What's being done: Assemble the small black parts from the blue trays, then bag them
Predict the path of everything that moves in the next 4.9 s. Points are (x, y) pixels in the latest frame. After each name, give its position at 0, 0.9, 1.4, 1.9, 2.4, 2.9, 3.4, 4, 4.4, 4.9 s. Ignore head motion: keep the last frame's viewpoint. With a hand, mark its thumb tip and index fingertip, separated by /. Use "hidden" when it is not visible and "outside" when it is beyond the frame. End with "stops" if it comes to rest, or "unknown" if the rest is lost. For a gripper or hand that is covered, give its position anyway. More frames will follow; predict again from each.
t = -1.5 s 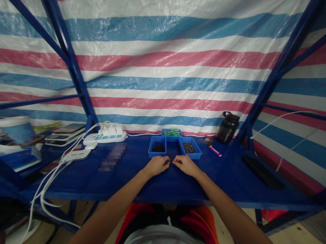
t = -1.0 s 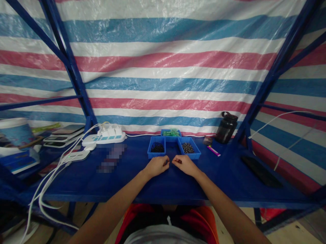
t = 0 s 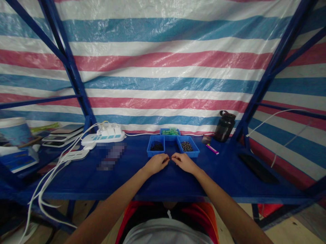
left hand: (169, 161)/(169, 162) (170, 162)/(169, 163) (156, 147)/(156, 148) (168, 161)/(167, 162) (168, 163)/(167, 161) (168, 162)/(168, 163) (168, 160)/(168, 162) (168, 159)/(169, 159) (171, 160)/(171, 163) (171, 161)/(169, 164)
right hand: (173, 159)/(172, 161) (172, 159)/(170, 157) (169, 157)/(168, 153) (170, 155)/(169, 156) (174, 160)/(169, 159) (174, 161)/(170, 160) (173, 159)/(171, 159) (172, 161)/(172, 160) (173, 161)/(172, 161) (173, 160)/(169, 162)

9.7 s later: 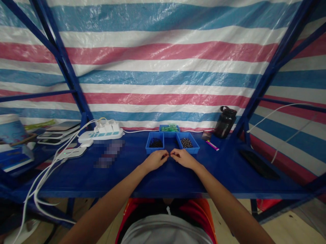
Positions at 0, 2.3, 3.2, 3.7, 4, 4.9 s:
right hand: (172, 156)/(171, 157) (183, 147)/(189, 155) (173, 138)/(172, 140) (173, 157)/(171, 156) (169, 158)/(168, 158) (180, 150)/(182, 144)

